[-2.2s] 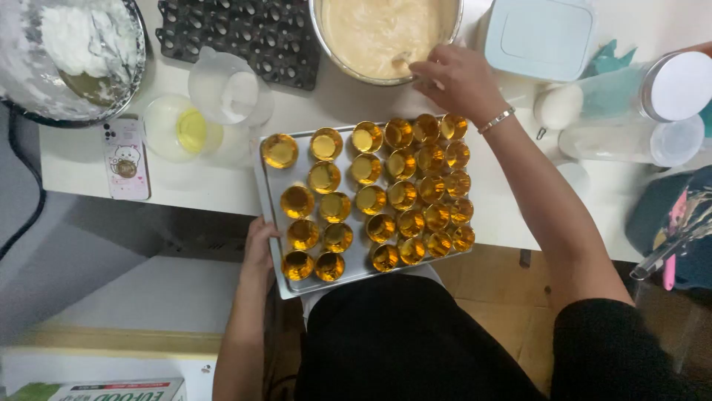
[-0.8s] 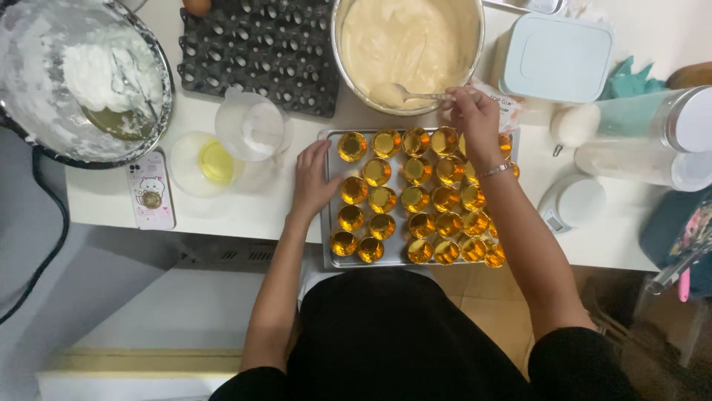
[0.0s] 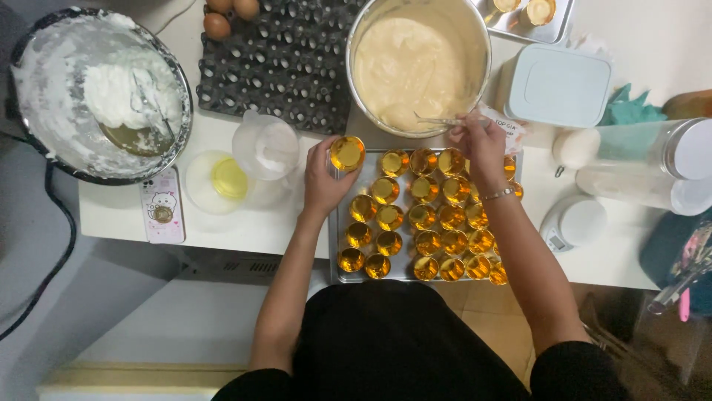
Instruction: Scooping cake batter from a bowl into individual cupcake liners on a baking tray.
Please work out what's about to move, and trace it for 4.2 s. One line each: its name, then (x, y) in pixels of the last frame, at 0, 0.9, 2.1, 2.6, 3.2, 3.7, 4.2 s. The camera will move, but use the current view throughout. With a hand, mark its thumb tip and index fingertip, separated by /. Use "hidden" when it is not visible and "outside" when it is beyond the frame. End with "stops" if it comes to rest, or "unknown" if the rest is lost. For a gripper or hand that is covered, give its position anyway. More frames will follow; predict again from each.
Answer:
metal spoon: (434, 120) (516, 70) (468, 97) (479, 93) (495, 78) (429, 120) (460, 103)
gold foil cupcake liner: (346, 154) (432, 81) (427, 82) (424, 83) (424, 81) (377, 76) (376, 78)
left hand: (358, 168)/(337, 139) (438, 100)/(429, 58) (437, 103)/(420, 62) (429, 105)/(418, 61) (429, 102)/(416, 62) (385, 94)/(366, 58) (385, 95)/(365, 61)
right hand: (469, 117)/(459, 119) (602, 63)/(583, 70) (503, 139)/(501, 133) (512, 134)/(508, 128) (556, 89)/(540, 86) (456, 126)/(450, 121) (511, 111)/(497, 110)

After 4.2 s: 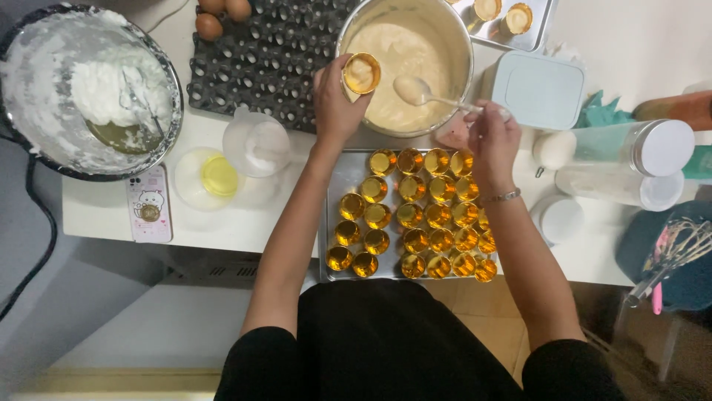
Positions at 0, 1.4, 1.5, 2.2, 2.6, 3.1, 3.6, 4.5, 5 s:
metal spoon: (441, 99) (455, 81) (462, 80) (414, 120) (435, 112) (441, 105) (460, 90) (464, 96) (467, 86)
gold foil cupcake liner: (360, 74) (396, 84) (386, 86) (339, 170) (344, 167) stops
gold foil cupcake liner: (352, 206) (352, 206) (352, 206) (352, 206) (352, 206) (348, 205) (380, 101) (395, 88) (399, 85)
left hand: (370, 91)/(350, 56) (402, 102)/(388, 64) (394, 105)/(377, 70) (339, 192)/(327, 167) (347, 217)/(351, 184) (353, 224)/(349, 190) (391, 117)/(379, 82) (407, 108)/(394, 70) (409, 106)/(396, 67)
right hand: (488, 106)/(476, 105) (504, 96)/(494, 91) (507, 91)/(496, 89) (455, 118)/(445, 119) (475, 114)/(467, 114) (486, 108)/(475, 106) (510, 103)/(499, 99) (508, 117)/(499, 109) (517, 101)/(506, 98)

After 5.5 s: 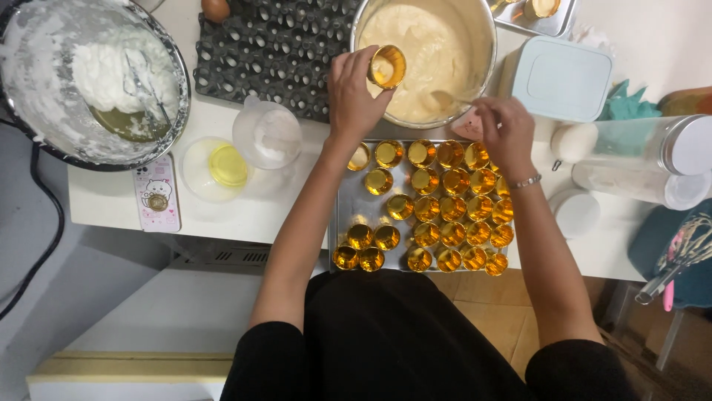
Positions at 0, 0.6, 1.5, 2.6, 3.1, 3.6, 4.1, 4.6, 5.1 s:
metal spoon: (465, 104) (466, 92) (460, 88) (443, 108) (458, 104) (455, 88) (457, 86) (462, 76) (505, 64)
gold foil cupcake liner: (386, 67) (378, 68) (416, 80) (393, 69) (390, 65) (419, 74) (425, 73) (431, 67) (423, 114)
left hand: (390, 90)/(375, 46) (383, 88)/(368, 48) (424, 101)/(409, 61) (396, 90)/(379, 48) (389, 84)/(372, 46) (417, 96)/(402, 56) (418, 96)/(404, 55) (419, 90)/(407, 48) (391, 128)/(374, 87)
right hand: (482, 104)/(477, 102) (513, 98)/(504, 97) (499, 121)/(492, 117) (471, 115)/(465, 109) (505, 107)/(494, 106) (486, 119)/(481, 115) (485, 124)/(482, 121) (506, 95)/(494, 92) (540, 81)/(532, 73)

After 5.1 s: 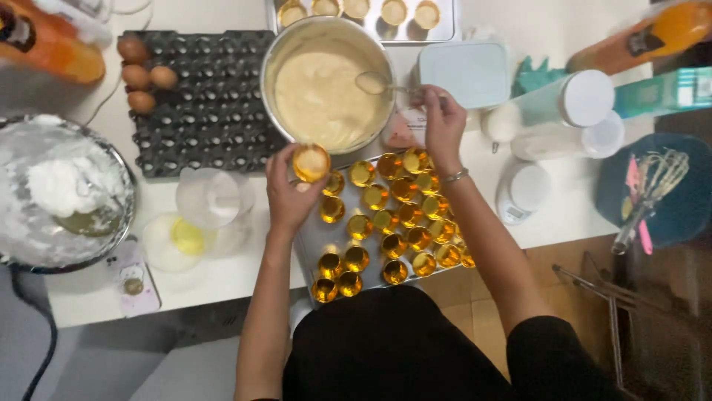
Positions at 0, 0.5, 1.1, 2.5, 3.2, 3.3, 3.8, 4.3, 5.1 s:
metal spoon: (396, 88) (362, 102) (369, 103) (369, 102) (374, 100) stops
gold foil cupcake liner: (310, 163) (299, 244) (307, 239) (317, 253) (309, 256) (308, 257) (306, 262) (308, 259) (298, 236)
left hand: (320, 173)/(290, 145) (312, 252)/(292, 234) (319, 249)/(300, 226) (313, 247)/(305, 249) (301, 250)/(296, 250) (300, 250)/(294, 251) (301, 254)/(296, 253) (302, 255)/(297, 254) (295, 234)/(291, 230)
right hand: (429, 92)/(421, 87) (385, 101)/(380, 98) (393, 103)/(389, 100) (393, 102)/(388, 98) (396, 101)/(391, 96) (396, 101)/(392, 96) (398, 102)/(393, 99) stops

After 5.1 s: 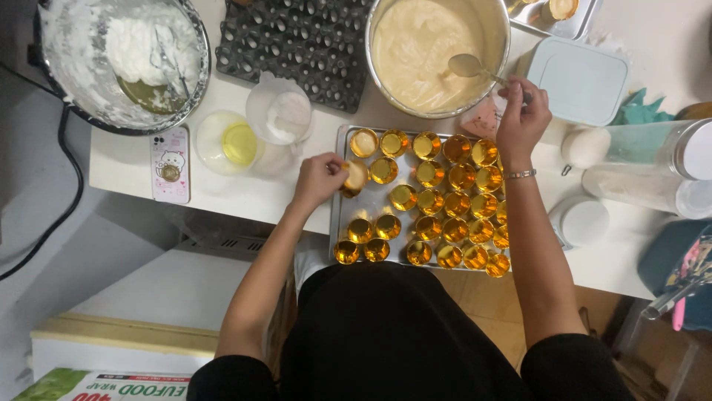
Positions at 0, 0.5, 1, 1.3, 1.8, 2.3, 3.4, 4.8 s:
metal spoon: (491, 75) (488, 78) (494, 57) (488, 36) (451, 27) (447, 27) (496, 76) (459, 53)
gold foil cupcake liner: hidden (350, 200) (348, 201) (346, 198) (343, 196) (364, 147) (450, 63) (377, 39)
left hand: (347, 174)/(345, 169) (345, 177)/(342, 172) (360, 215)/(333, 186) (353, 208)/(333, 192) (350, 210)/(329, 194) (373, 167)/(356, 136) (458, 82)/(447, 39) (392, 59)/(363, 22)
right hand: (516, 84)/(511, 80) (515, 85)/(508, 81) (509, 79)/(506, 75) (502, 52)/(502, 44) (468, 27)/(464, 24) (483, 36)/(475, 34) (519, 125)/(517, 118) (483, 60)/(479, 58)

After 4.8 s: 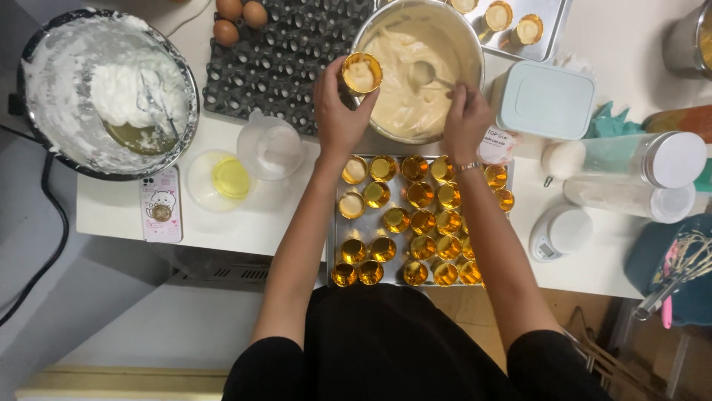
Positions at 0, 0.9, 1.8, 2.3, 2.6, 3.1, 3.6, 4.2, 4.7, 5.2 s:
metal spoon: (438, 80) (433, 67) (474, 92) (482, 89) (485, 91) (501, 87) (474, 98) (466, 98) (462, 100) (455, 97)
gold foil cupcake liner: (360, 74) (353, 73) (423, 84) (421, 93) (420, 98) (405, 106) (334, 232) (354, 230) stops
phone in pink cartoon case: (161, 205) (161, 205) (161, 205) (161, 205) (161, 205) (161, 205) (161, 205) (161, 205) (170, 201) (250, 277)
left hand: (376, 91)/(346, 59) (366, 89)/(336, 61) (430, 102)/(413, 64) (428, 113)/(417, 77) (427, 118)/(415, 80) (415, 124)/(395, 87) (337, 244)/(327, 218) (309, 244)/(306, 226) (197, 212)/(151, 212) (253, 291)/(248, 268)
right hand: (461, 86)/(458, 84) (473, 80)/(465, 78) (511, 124)/(503, 116) (526, 118)/(519, 109) (536, 108)/(525, 105) (543, 105)/(532, 100) (511, 105)/(501, 103) (504, 106)/(495, 103) (496, 106)/(487, 104) (485, 104)/(476, 99)

